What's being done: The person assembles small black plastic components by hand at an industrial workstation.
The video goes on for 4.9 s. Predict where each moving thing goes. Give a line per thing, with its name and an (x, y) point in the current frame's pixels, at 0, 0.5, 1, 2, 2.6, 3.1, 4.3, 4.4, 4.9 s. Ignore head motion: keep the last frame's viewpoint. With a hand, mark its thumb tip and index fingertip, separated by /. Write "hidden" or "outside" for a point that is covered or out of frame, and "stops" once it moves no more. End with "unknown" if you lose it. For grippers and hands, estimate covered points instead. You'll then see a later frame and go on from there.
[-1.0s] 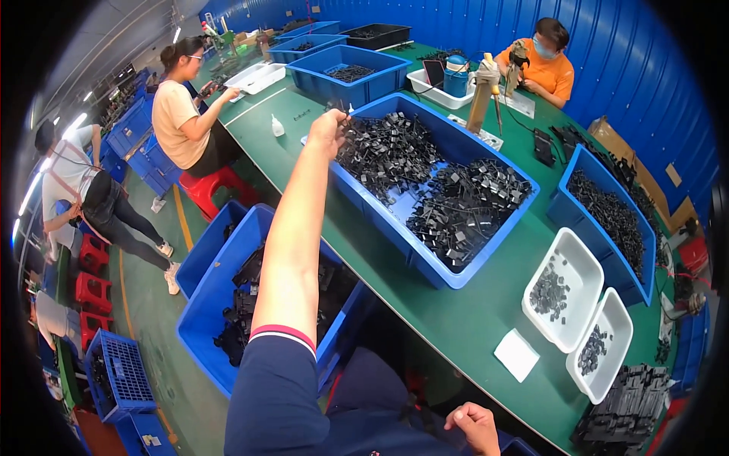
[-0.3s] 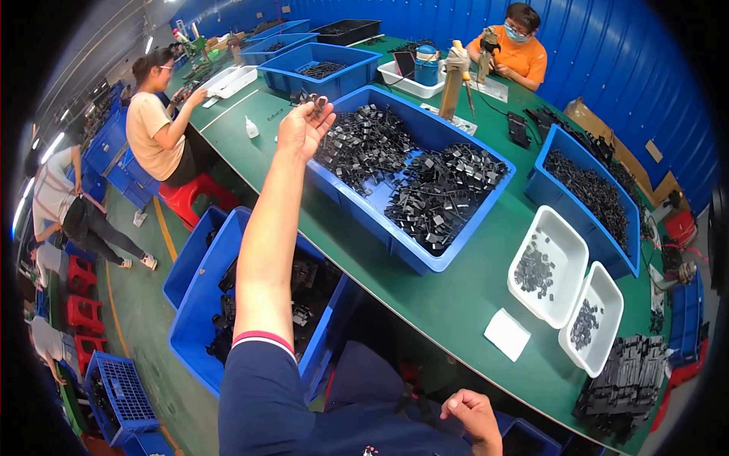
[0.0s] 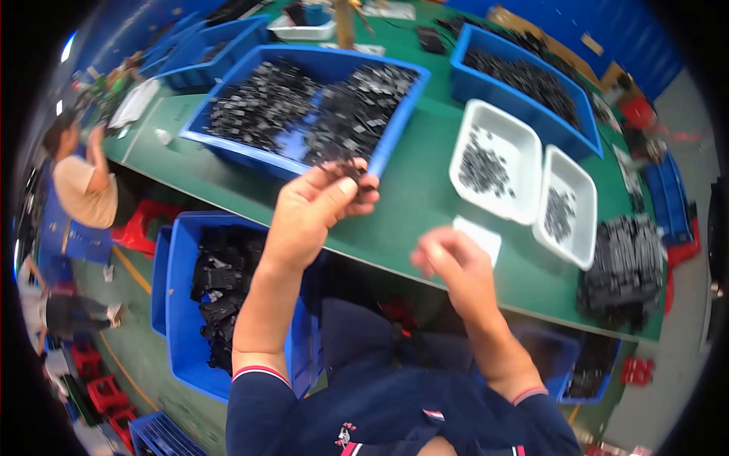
small black plastic parts on a sprue: (347, 177) (446, 243) (462, 244) (457, 277) (450, 338) (497, 357) (450, 361) (442, 362) (440, 369)
left hand: (349, 182)/(359, 165) (445, 254)/(455, 241) (456, 260)/(458, 245) (452, 276)/(441, 241) (462, 316)/(436, 337) (367, 273)/(368, 310) (436, 350)/(434, 360) (445, 355)/(438, 367) (447, 377)/(441, 381)
right hand: (430, 248)/(424, 244) (463, 250)/(461, 246) (475, 255)/(484, 252) (466, 282)/(462, 275) (454, 329)/(447, 342) (508, 361)/(510, 375) (456, 352)/(457, 370) (448, 353)/(448, 370) (449, 357)/(437, 376)

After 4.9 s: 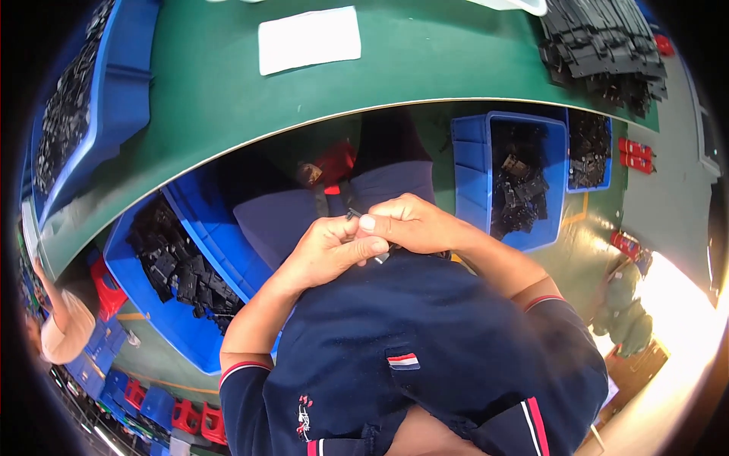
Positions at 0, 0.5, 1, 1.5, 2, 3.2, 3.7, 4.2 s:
small black plastic parts on a sprue: (369, 237) (382, 235) (458, 210) (521, 157) (486, 151) hidden hidden hidden
left hand: (384, 245)/(384, 249) (399, 244)/(392, 246) (458, 202)/(442, 217) (489, 166)/(488, 179) (472, 136)/(459, 168) (496, 185)/(474, 187) (388, 1)/(407, 35) unknown
right hand: (364, 219)/(372, 247) (377, 226)/(396, 240) (463, 157)/(453, 195) (541, 132)/(529, 161) (494, 122)/(484, 155) (492, 122)/(496, 154) (473, 125)/(464, 152) (461, 145)/(462, 159)

